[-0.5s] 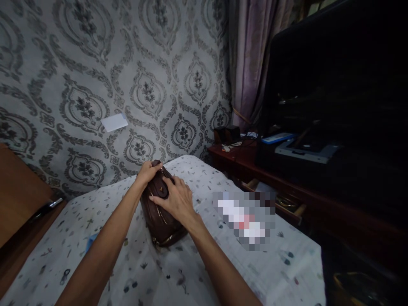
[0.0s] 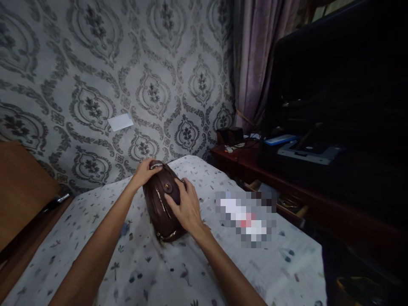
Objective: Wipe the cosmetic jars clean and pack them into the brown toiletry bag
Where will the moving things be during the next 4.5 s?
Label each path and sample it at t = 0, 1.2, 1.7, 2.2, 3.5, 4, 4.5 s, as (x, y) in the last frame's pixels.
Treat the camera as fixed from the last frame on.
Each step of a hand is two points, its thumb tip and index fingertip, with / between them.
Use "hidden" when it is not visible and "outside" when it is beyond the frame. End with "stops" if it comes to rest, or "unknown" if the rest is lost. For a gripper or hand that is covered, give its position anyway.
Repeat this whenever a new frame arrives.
left hand: (163, 167)/(159, 165) (155, 172)/(158, 166) unknown
right hand: (167, 194)/(174, 179) (174, 198)/(177, 185) (177, 198)/(177, 184) (178, 197)/(183, 183) (179, 197)/(177, 185) stops

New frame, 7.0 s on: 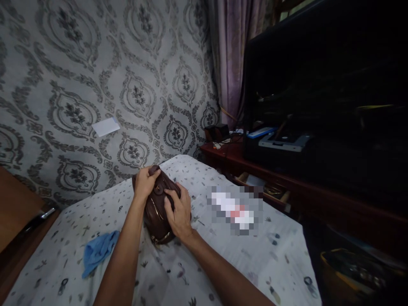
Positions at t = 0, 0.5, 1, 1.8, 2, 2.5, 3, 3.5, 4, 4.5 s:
right hand: (168, 198)/(164, 191) (179, 189)/(176, 183) (178, 187)/(173, 185) (167, 205)/(179, 183) (165, 207)/(179, 183) (162, 211)/(179, 184) (160, 211)/(179, 184) (159, 211)/(179, 184) (172, 200)/(178, 184) (168, 201)/(179, 184)

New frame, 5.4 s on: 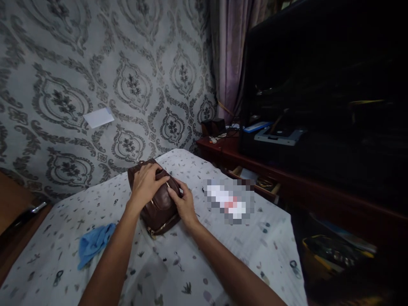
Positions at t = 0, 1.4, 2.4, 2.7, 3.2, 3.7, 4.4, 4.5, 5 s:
left hand: (166, 174)/(162, 172) (160, 167)/(158, 173) (137, 173)/(138, 180) (141, 175)/(141, 182) (148, 196)/(144, 182) (148, 197)/(145, 181) (148, 197)/(145, 180) (148, 196)/(145, 180) (142, 182)/(143, 183)
right hand: (169, 188)/(171, 179) (165, 194)/(172, 181) (161, 200)/(172, 180) (161, 200)/(172, 180) (162, 199)/(171, 179) (162, 197)/(171, 180) (157, 200)/(175, 177) (152, 207)/(175, 178) (149, 208)/(174, 179)

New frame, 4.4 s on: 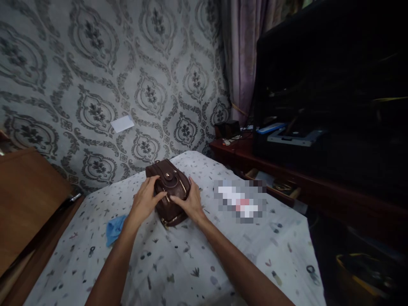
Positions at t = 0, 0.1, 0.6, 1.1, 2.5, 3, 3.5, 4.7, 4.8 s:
left hand: (162, 191)/(160, 177) (163, 191)/(160, 177) (158, 178)/(158, 179) (158, 178)/(157, 187) unknown
right hand: (171, 195)/(187, 176) (166, 200)/(187, 176) (164, 201)/(186, 177) (164, 201)/(185, 177) (175, 192)/(188, 180) (181, 187)/(186, 181) (180, 188)/(186, 181) (180, 191)/(185, 180) (179, 193)/(185, 179)

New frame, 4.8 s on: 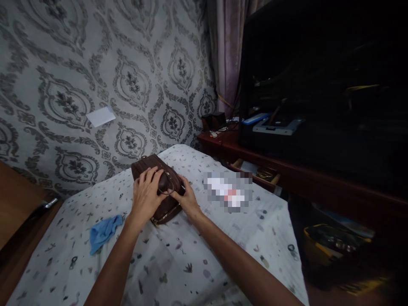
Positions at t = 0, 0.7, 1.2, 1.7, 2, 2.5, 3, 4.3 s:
left hand: (164, 189)/(164, 171) (167, 171)/(165, 171) (167, 175)/(168, 177) (147, 179)/(148, 179) (145, 178)/(145, 185) (150, 182)/(145, 192) (154, 187)/(148, 197) (154, 195)/(154, 198)
right hand: (168, 189)/(175, 175) (166, 191)/(176, 177) (166, 190)/(176, 177) (167, 190)/(176, 177) (167, 189)/(175, 177) (169, 187)/(175, 177) (162, 194)/(175, 176) (160, 198)/(174, 175)

